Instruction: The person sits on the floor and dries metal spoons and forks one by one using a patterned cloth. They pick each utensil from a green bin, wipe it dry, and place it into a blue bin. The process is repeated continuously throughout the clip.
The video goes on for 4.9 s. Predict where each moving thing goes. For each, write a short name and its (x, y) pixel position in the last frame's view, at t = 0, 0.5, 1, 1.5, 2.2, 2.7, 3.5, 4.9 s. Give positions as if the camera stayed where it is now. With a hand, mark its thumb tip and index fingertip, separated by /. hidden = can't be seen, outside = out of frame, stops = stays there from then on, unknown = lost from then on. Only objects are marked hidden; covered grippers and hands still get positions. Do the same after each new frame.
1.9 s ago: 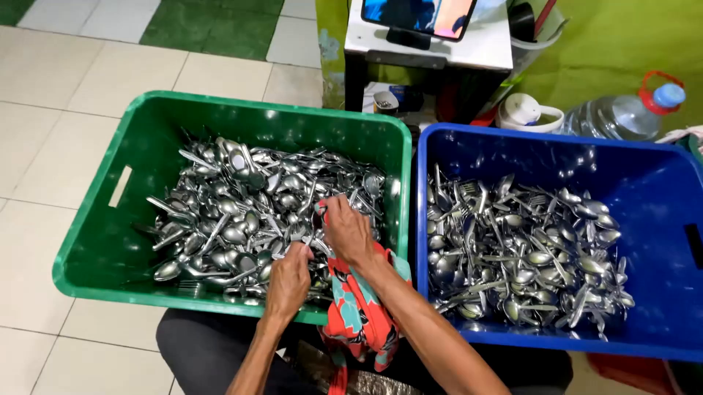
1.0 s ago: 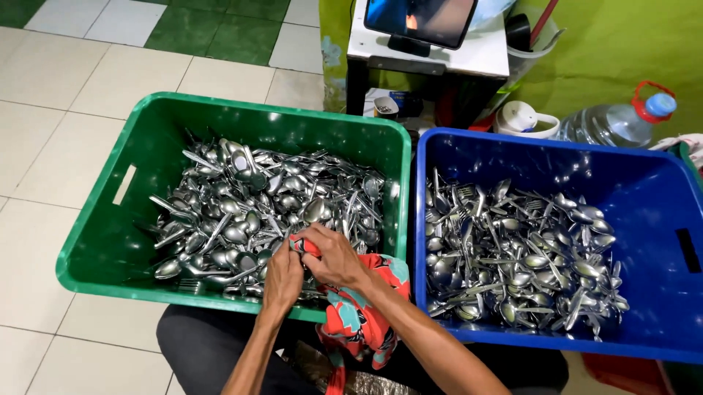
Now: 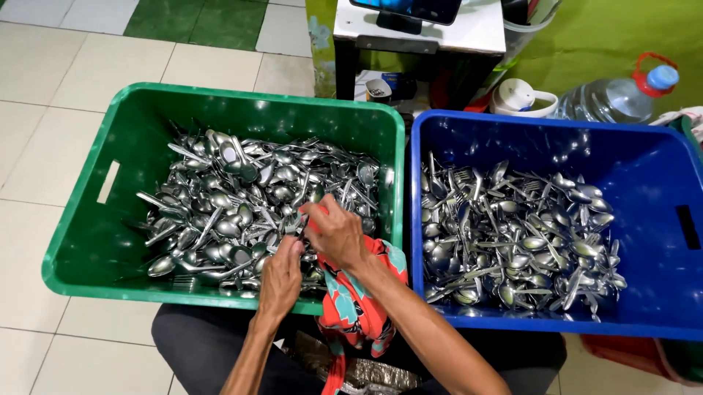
red and teal patterned cloth: (357, 296) (356, 278) (359, 284) (348, 283) (354, 294) (354, 297) (356, 295) (357, 303)
metal spoon: (304, 219) (332, 219) (340, 217) (320, 213) (269, 205) (287, 216) (291, 217) (296, 248)
left hand: (295, 246)/(303, 255) (309, 251)/(308, 247) (350, 269)/(341, 276) (294, 186)/(314, 182) (241, 169)/(243, 170) (260, 178)/(266, 171) (259, 199)/(303, 201) (263, 204)/(279, 197)
right hand: (309, 225)/(304, 213) (334, 186)/(334, 189) (339, 194)/(342, 189) (332, 202)/(332, 185) (313, 230)/(315, 214) (293, 232)/(291, 207) (297, 226)/(294, 214) (300, 253)/(294, 243)

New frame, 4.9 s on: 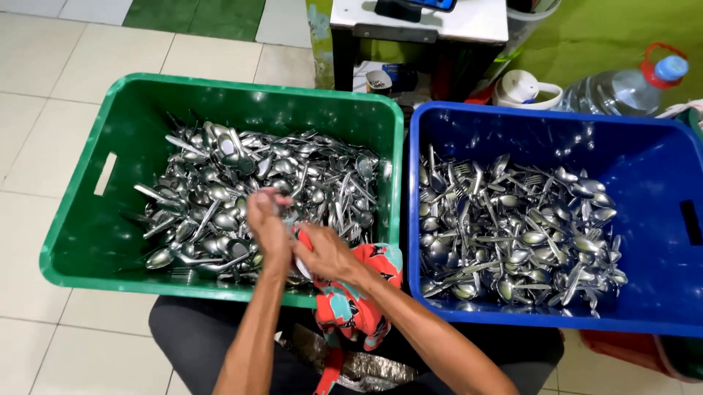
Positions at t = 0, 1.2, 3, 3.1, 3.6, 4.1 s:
red and teal patterned cloth: (354, 296) (359, 272) (430, 375) outside (392, 370) (425, 352)
left hand: (259, 197)/(274, 190) (328, 209)/(347, 233) outside/(415, 378) outside/(407, 392) (369, 339)/(345, 289) (472, 383)/(478, 362)
right hand: (296, 247)/(290, 236) (354, 227)/(339, 194) (554, 393)/(465, 299) outside/(394, 359) outside (454, 373)/(423, 282)

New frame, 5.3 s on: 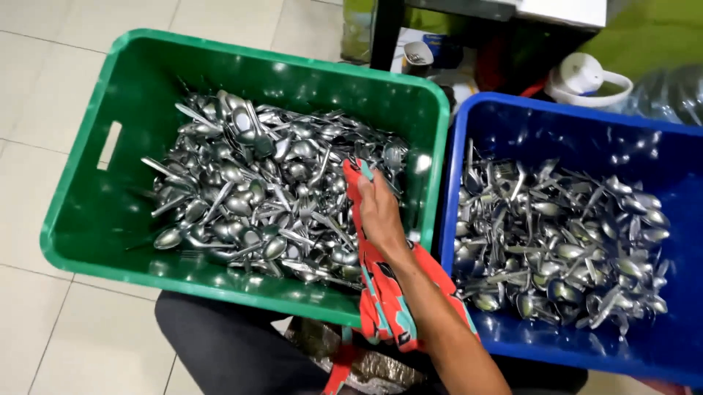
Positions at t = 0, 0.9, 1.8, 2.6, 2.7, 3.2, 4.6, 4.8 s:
red and teal patterned cloth: (390, 285) (391, 295) (400, 303) (382, 280) (397, 295) (405, 301) (412, 286) (396, 302)
long-handled metal spoon: hidden hidden (322, 213) (330, 210) (323, 206) (313, 210) (385, 160) (359, 165)
left hand: (364, 350)/(327, 366) (227, 166)/(225, 164) (298, 235)/(309, 242) (294, 236)/(300, 243) (286, 231)/(288, 237) (278, 225)/(285, 232) (426, 319)/(389, 273) (357, 260)/(345, 250)
right hand: (358, 179)/(353, 177) (355, 191)/(351, 196) (323, 208)/(319, 201) (383, 176)/(374, 178) (386, 178)/(380, 175) (322, 219)/(310, 203) (366, 178)/(362, 183) (344, 193)/(345, 197)

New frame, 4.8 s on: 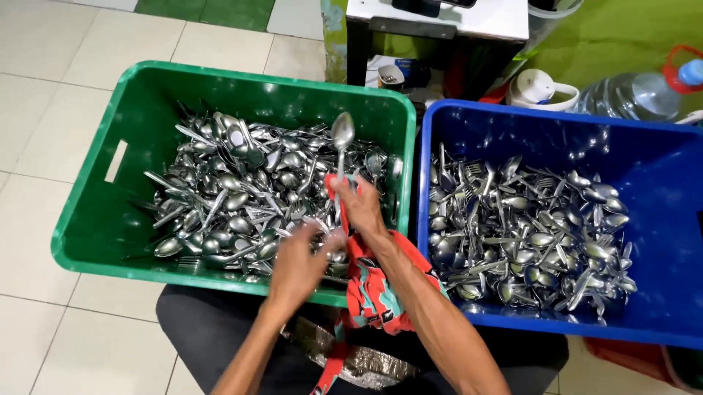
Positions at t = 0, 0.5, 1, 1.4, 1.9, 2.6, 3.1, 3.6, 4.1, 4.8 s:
red and teal patterned cloth: (380, 283) (381, 283) (381, 282) (381, 283) (382, 281) (370, 275) (386, 268) (379, 281) (380, 283) (381, 293)
long-handled metal spoon: (341, 159) (284, 182) (306, 209) (306, 200) (306, 207) (326, 204) (340, 195) (317, 205) (307, 202) (342, 183)
left hand: (339, 240)/(330, 234) (280, 194)/(299, 195) (301, 221)/(316, 235) (292, 225)/(309, 222) (297, 232)/(309, 233) (323, 235)/(301, 216) (397, 295)/(376, 251) (310, 227)/(325, 232) (304, 228)/(324, 234) (361, 235)/(337, 209)
right hand: (327, 184)/(329, 190) (322, 203)/(322, 208) (323, 196)/(324, 197) (339, 182)/(339, 175) (315, 200)/(314, 195) (342, 181)/(344, 189) (360, 169)/(357, 168) (338, 183)/(345, 192) (343, 181)/(341, 194) (344, 182)/(341, 190)

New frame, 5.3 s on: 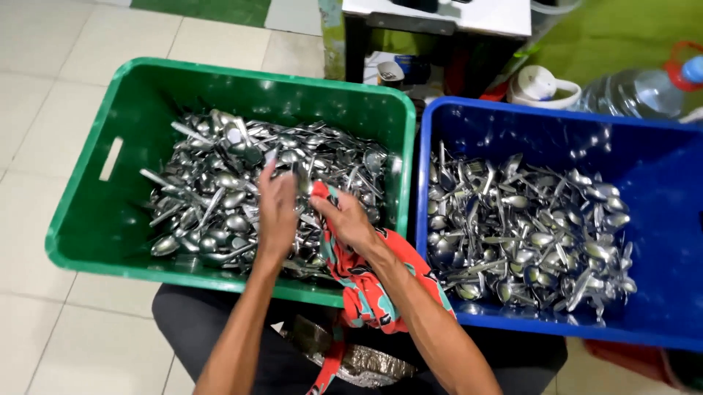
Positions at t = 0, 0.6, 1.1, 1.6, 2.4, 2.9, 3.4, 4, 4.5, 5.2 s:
red and teal patterned cloth: (376, 280) (387, 277) (383, 277) (382, 278) (381, 281) (382, 286) (361, 269) (377, 289) (366, 271) (365, 265)
long-handled metal spoon: (303, 197) (301, 206) (302, 225) (313, 239) (302, 193) (309, 207) (302, 207) hidden hidden hidden
left hand: (303, 178)/(291, 168) (271, 169)/(296, 175) (277, 165)/(316, 173) (300, 174)/(318, 169) (301, 180)/(318, 180) (309, 208)/(312, 194) (305, 210)/(310, 196) (426, 194)/(427, 134) (333, 224)/(335, 227) (321, 203)/(323, 201)
right hand: (312, 199)/(316, 211) (306, 226)/(308, 222) (304, 192)/(304, 189) (322, 187)/(321, 186) (310, 226)/(317, 222) (320, 204)/(319, 201) (321, 184)/(319, 178) (320, 223)/(328, 224) (334, 185)/(336, 191) (341, 206)/(338, 207)

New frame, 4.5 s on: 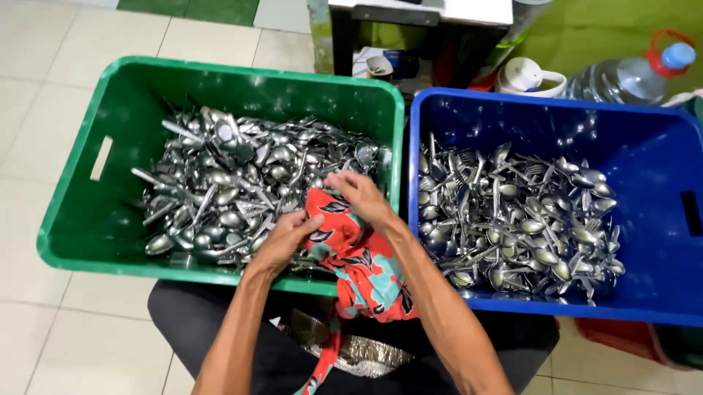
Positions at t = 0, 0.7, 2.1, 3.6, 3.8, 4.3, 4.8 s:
red and teal patterned cloth: (358, 261) (357, 255) (366, 257) (366, 263) (362, 266) (365, 271) (376, 273)
stack of metal spoons: (228, 135) (228, 135) (225, 135) (270, 148) (286, 145) (293, 197) (302, 196)
left hand: (324, 216)/(327, 219) (311, 196)/(314, 195) (236, 148)/(233, 150) (304, 171)/(304, 187) (301, 164)/(302, 177) (285, 218)/(300, 224) (294, 220)/(305, 232)
right hand: (324, 178)/(326, 184) (332, 199)/(329, 200) (347, 180)/(350, 183) (342, 189)/(333, 196) (327, 203)/(333, 208) (313, 204)/(313, 198) (312, 213)/(313, 205)

